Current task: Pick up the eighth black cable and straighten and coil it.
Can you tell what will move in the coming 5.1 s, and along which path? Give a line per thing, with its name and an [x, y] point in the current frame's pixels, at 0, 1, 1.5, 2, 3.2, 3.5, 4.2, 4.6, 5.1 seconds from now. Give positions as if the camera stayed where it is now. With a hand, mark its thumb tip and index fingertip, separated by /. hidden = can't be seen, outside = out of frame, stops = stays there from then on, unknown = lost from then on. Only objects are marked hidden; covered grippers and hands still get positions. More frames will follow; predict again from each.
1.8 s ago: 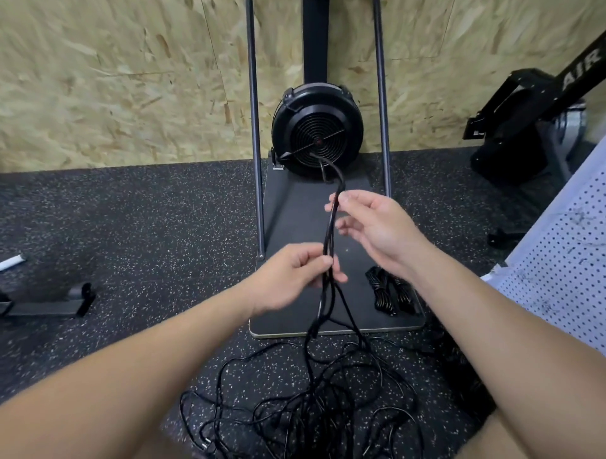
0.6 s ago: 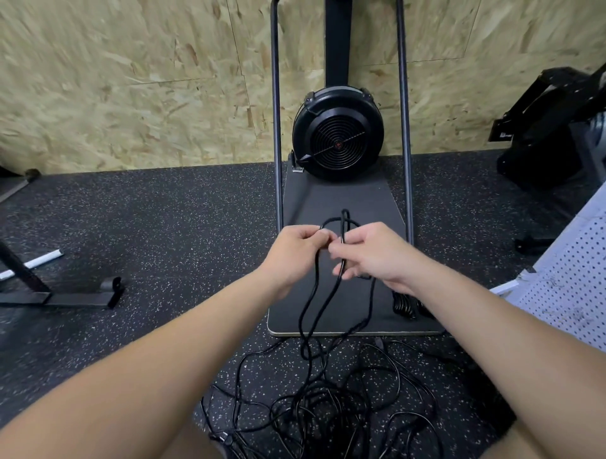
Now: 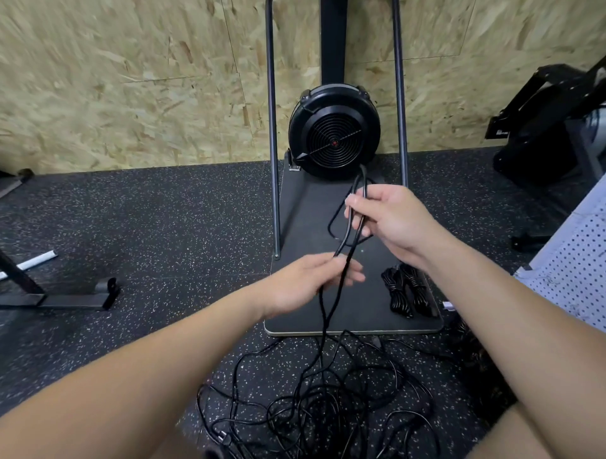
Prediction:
black power cable: [349, 237] [312, 251] [327, 243] [323, 229] [314, 250] [335, 246] [314, 255] [304, 253] [325, 254]
left hand: [341, 257]/[355, 267] [305, 202]/[314, 202] [318, 273]/[331, 261] [324, 250]/[331, 263] [307, 215]/[313, 221] [331, 278]/[339, 289] [317, 230]/[327, 228] [300, 214]/[314, 210] [322, 283]/[335, 278]
right hand: [351, 201]/[350, 213] [314, 286]/[308, 289] [334, 206]/[331, 199] [356, 180]/[345, 192] [312, 243]/[312, 253] [351, 189]/[343, 202] [333, 288]/[320, 262] [308, 302]/[300, 291] [338, 209]/[328, 205]

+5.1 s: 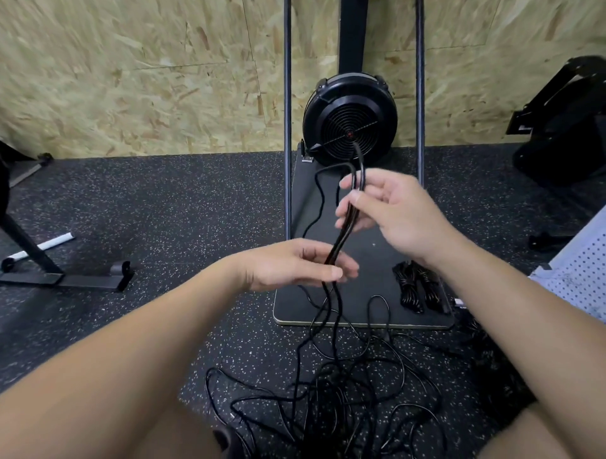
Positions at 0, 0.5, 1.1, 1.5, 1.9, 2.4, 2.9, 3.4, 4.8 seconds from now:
black power cable: [341, 241] [329, 246] [341, 243] [357, 240] [338, 243] [348, 249] [345, 235] [336, 255] [353, 244]
left hand: [337, 270]/[350, 266] [320, 211]/[331, 217] [322, 230]/[325, 209] [338, 285]/[347, 285] [319, 202]/[325, 207] [326, 223]/[329, 218] [335, 266]/[340, 273] [335, 224]/[331, 212] [349, 273]/[350, 282]
right hand: [357, 196]/[347, 191] [335, 275]/[326, 265] [334, 250]/[335, 263] [365, 195]/[360, 211] [336, 259]/[339, 257] [349, 237]/[341, 244] [384, 173]/[370, 183] [334, 251]/[331, 267] [377, 191]/[369, 201]

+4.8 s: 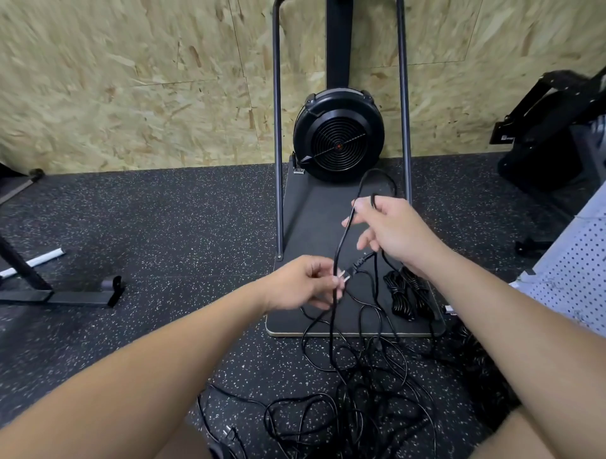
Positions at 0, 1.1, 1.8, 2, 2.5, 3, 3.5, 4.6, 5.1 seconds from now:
black power cable: [339, 254] [310, 246] [322, 242] [316, 260] [333, 250] [322, 252] [334, 241] [328, 227] [336, 230]
left hand: [336, 283]/[337, 291] [312, 216]/[317, 229] [318, 277]/[322, 282] [306, 236]/[310, 238] [297, 237]/[304, 232] [320, 252]/[322, 254] [335, 271]/[334, 275] [320, 241]/[321, 245] [332, 228]/[342, 240]
right hand: [359, 203]/[353, 212] [298, 265]/[304, 272] [357, 178]/[347, 196] [324, 243]/[328, 235] [331, 224]/[327, 245] [334, 219]/[338, 239] [345, 206]/[340, 222] [341, 232]/[340, 243] [353, 207]/[347, 216]

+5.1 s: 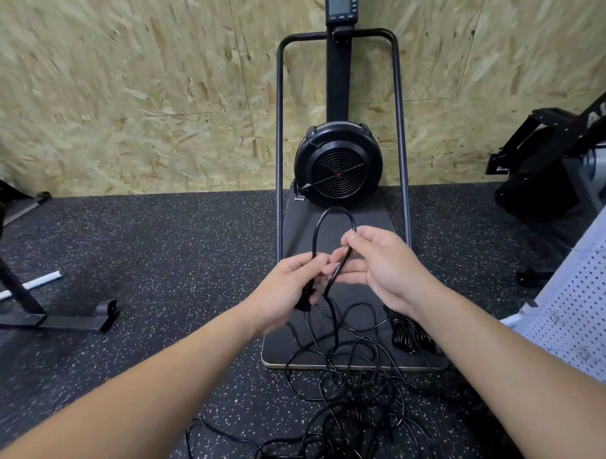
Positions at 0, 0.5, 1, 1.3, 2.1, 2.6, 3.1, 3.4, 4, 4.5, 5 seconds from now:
black power cable: [331, 260] [306, 252] [293, 250] [287, 265] [316, 285] [302, 269] [331, 278] [340, 276] [317, 262] [272, 246] [309, 270]
left hand: [327, 258]/[337, 270] [311, 237]/[318, 245] [307, 239]/[306, 244] [292, 251]/[299, 252] [326, 257]/[339, 284] [331, 276]/[324, 276] [359, 294]/[348, 309] [357, 290]/[367, 304] [337, 263]/[343, 263] [284, 251]/[291, 251] [333, 282]/[328, 282]
right hand: [348, 237]/[342, 247] [330, 282]/[322, 276] [312, 306]/[311, 315] [319, 318]/[316, 320] [319, 294]/[339, 266] [345, 254]/[351, 270] [341, 234]/[348, 265] [358, 216]/[342, 231] [342, 258]/[333, 270] [325, 297]/[320, 292] [329, 278]/[349, 272]

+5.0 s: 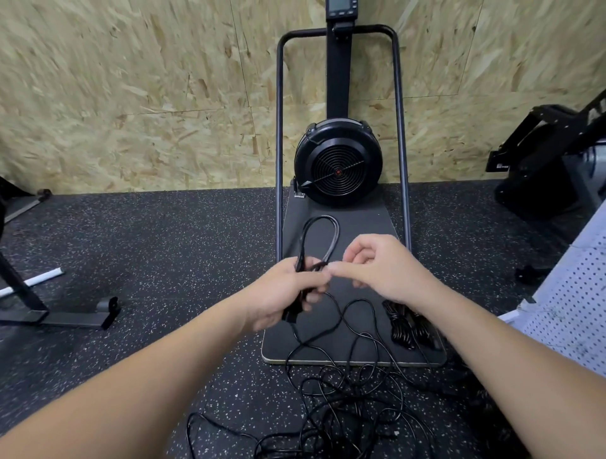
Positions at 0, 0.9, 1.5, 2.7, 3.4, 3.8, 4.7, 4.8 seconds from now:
black power cable: [309, 265] [336, 270] [324, 258] [304, 251] [323, 267] [331, 265] [359, 270] [351, 269]
left hand: [332, 277]/[327, 277] [361, 292]/[343, 302] [340, 270]/[338, 279] [316, 262]/[326, 261] [353, 279]/[348, 296] [351, 284]/[339, 299] [371, 282]/[375, 294] [372, 280]/[371, 300]
right hand: [328, 273]/[348, 268] [349, 226]/[347, 233] [360, 233]/[350, 222] [340, 281]/[348, 275] [353, 238]/[347, 245] [341, 238]/[351, 241] [367, 192]/[364, 216] [361, 197]/[351, 223]

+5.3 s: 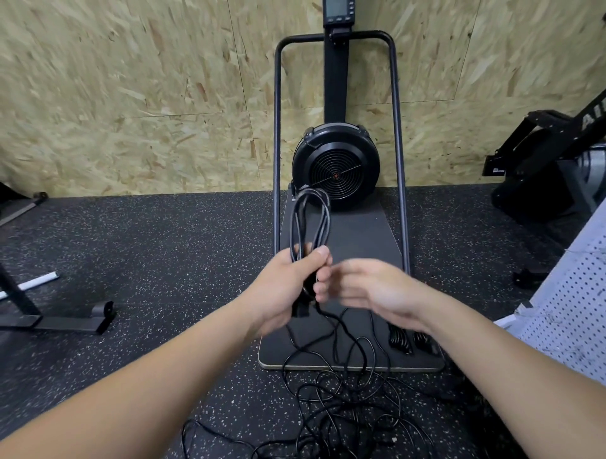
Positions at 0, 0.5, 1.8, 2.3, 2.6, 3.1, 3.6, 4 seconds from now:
black power cable: [308, 244] [293, 255] [323, 262] [296, 244] [273, 241] [284, 254] [307, 266] [291, 250]
left hand: [329, 252]/[330, 263] [313, 254]/[302, 278] [339, 280]/[331, 304] [320, 251]/[313, 266] [301, 235]/[293, 247] [304, 248]/[301, 269] [321, 271]/[325, 288] [302, 256]/[309, 264]
right hand: [338, 281]/[324, 279] [326, 282]/[325, 280] [353, 225]/[352, 233] [316, 315]/[314, 307] [314, 307]/[315, 325] [321, 272]/[330, 281] [337, 272]/[342, 259] [324, 291]/[326, 304]

